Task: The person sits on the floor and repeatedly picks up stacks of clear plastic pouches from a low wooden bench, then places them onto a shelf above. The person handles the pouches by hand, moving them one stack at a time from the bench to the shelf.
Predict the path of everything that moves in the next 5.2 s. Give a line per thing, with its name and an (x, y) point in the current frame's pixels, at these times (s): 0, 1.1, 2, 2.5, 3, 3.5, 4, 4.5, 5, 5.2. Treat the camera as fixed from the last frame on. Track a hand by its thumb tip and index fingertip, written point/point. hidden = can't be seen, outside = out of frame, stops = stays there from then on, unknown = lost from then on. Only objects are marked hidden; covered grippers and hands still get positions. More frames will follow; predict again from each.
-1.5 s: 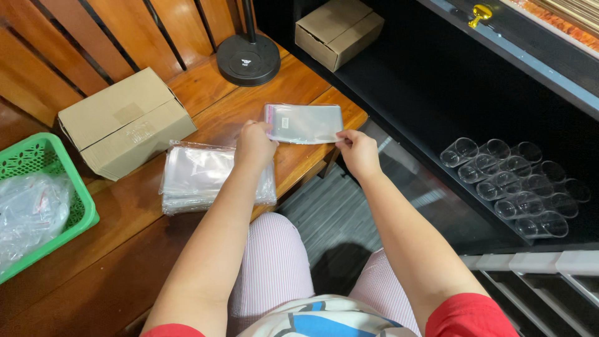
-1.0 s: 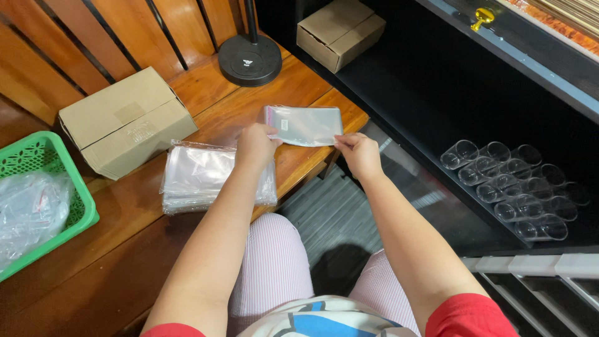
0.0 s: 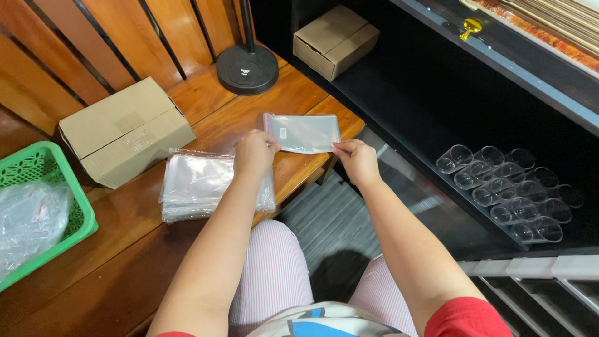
clear plastic pouch with pink strip and small white label: (301, 133) (355, 89) outside outside outside outside outside hidden hidden hidden
thick stack of clear plastic pouches: (210, 185) (210, 185) (210, 185) (210, 185) (210, 185) (210, 185) (210, 185) (222, 185) stops
left hand: (277, 149)/(275, 145) (306, 111)/(300, 99) outside outside outside outside (348, 96)/(350, 82) (212, 212)/(169, 178) (206, 221)/(172, 180) (205, 217)/(175, 179)
right hand: (334, 149)/(334, 143) (396, 113)/(400, 107) outside outside outside outside (497, 110)/(503, 105) (301, 186)/(309, 146) (264, 218)/(256, 178) (268, 213)/(258, 178)

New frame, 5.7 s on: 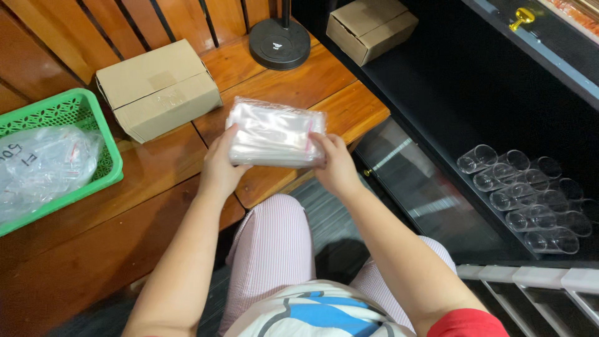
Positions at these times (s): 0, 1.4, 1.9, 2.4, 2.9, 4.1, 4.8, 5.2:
thick stack of clear plastic pouches: (276, 134) (310, 118) (311, 117) (312, 119) (323, 120) stops
clear plastic pouch with pink strip: hidden hidden hidden (308, 119) (309, 119) (310, 118) (426, 51) outside
left hand: (251, 165)/(235, 124) (290, 144)/(277, 117) (288, 142)/(277, 120) (278, 138)/(275, 122) (270, 137)/(273, 127) (284, 138)/(278, 132) (361, 85)/(357, 74) outside
right hand: (319, 168)/(312, 135) (334, 144)/(339, 127) (334, 144)/(338, 130) (343, 136)/(343, 129) (344, 134)/(343, 125) (341, 141)/(343, 134) (467, 92)/(475, 85) outside

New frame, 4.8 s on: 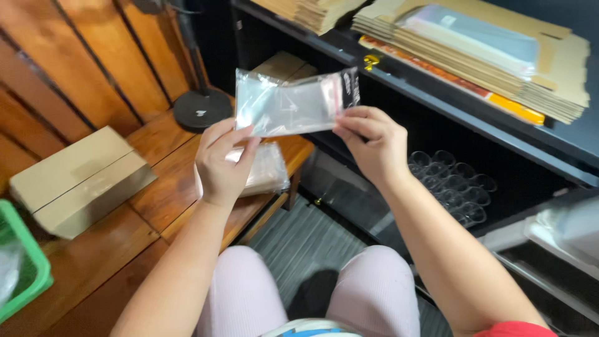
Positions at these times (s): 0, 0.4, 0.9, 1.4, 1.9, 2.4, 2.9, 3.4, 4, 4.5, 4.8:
clear plastic pouch with pink strip: (295, 104) (420, 29) (493, 1) (474, 34) (472, 36) (464, 40) stops
left hand: (257, 138)/(250, 130) (362, 51)/(359, 38) (432, 5)/outside (430, 25)/(430, 20) (430, 26)/(423, 5) (265, 145)/(265, 144) (224, 194)/(212, 180) (215, 198)/(211, 182) (198, 198)/(198, 183) (203, 200)/(198, 185) (203, 200)/(198, 185)
right hand: (335, 125)/(338, 120) (462, 62)/(469, 55) (526, 32)/(533, 27) (514, 49)/(521, 45) (528, 46)/(544, 41) (387, 114)/(387, 110) (287, 180)/(284, 166) (270, 189)/(272, 169) (268, 187)/(264, 172) stops

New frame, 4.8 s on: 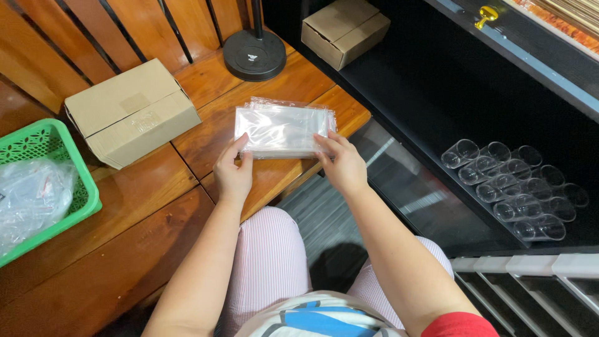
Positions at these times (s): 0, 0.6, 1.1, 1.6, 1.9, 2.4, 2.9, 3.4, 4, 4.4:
clear plastic pouch with white rectangular label: (285, 129) (283, 130) (283, 131) (285, 133) (288, 133) (301, 120) (443, 38) outside outside outside
left hand: (248, 153)/(246, 136) (249, 155)/(247, 135) (247, 155)/(245, 137) (253, 156)/(241, 137) (263, 157)/(248, 138) (271, 144)/(258, 126) (374, 74)/(365, 49) outside outside outside
right hand: (317, 154)/(316, 136) (316, 156)/(316, 137) (317, 156)/(315, 139) (320, 153)/(321, 140) (325, 150)/(327, 137) (346, 139)/(351, 125) (501, 93)/(524, 69) outside outside outside

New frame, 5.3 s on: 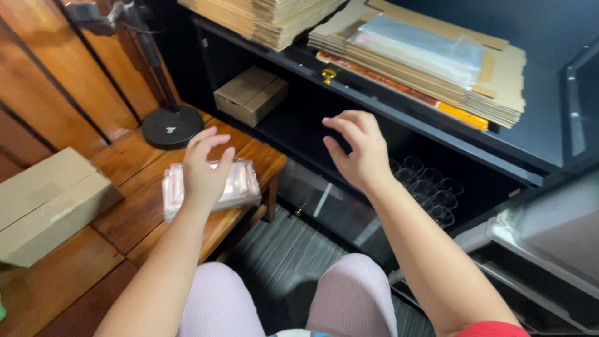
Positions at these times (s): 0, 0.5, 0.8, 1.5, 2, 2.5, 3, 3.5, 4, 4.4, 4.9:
left hand: (231, 150)/(227, 139) (164, 213)/(158, 206) (181, 210)/(166, 193) (187, 211)/(177, 199) (187, 211)/(178, 203) (187, 212)/(177, 205) (187, 213)/(177, 206) (186, 214)/(176, 207) (185, 214)/(176, 207) (184, 214)/(175, 208) (180, 212)/(174, 206)
right hand: (326, 137)/(325, 121) (255, 189)/(249, 177) (237, 203)/(237, 180) (235, 200)/(237, 180) (237, 201)/(237, 182) (239, 201)/(237, 184) (238, 201)/(237, 185) (238, 203)/(237, 185) (235, 203)/(236, 185) (237, 203)/(236, 187) (239, 200)/(237, 191)

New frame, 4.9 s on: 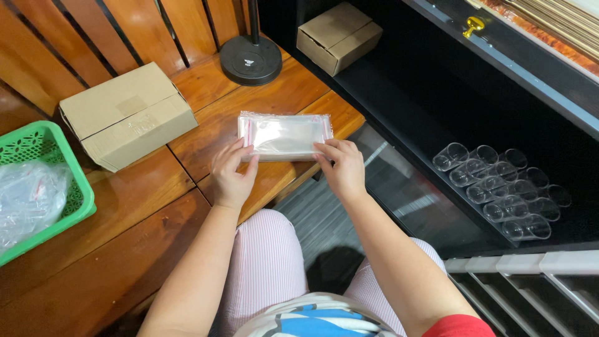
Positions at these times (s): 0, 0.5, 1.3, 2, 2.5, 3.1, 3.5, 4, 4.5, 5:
clear plastic pouch with pink strip: (287, 134) (290, 132) outside outside outside outside outside outside outside hidden
left hand: (257, 155)/(253, 149) (260, 151)/(258, 147) (464, 18)/(470, 16) outside outside outside (448, 47)/outside (276, 133)/(264, 113) (267, 154)/(259, 142) (266, 159)/(258, 140)
right hand: (316, 157)/(315, 146) (323, 148)/(324, 141) outside outside outside outside outside (427, 103)/(433, 100) (324, 157)/(323, 140) (308, 157)/(312, 136)

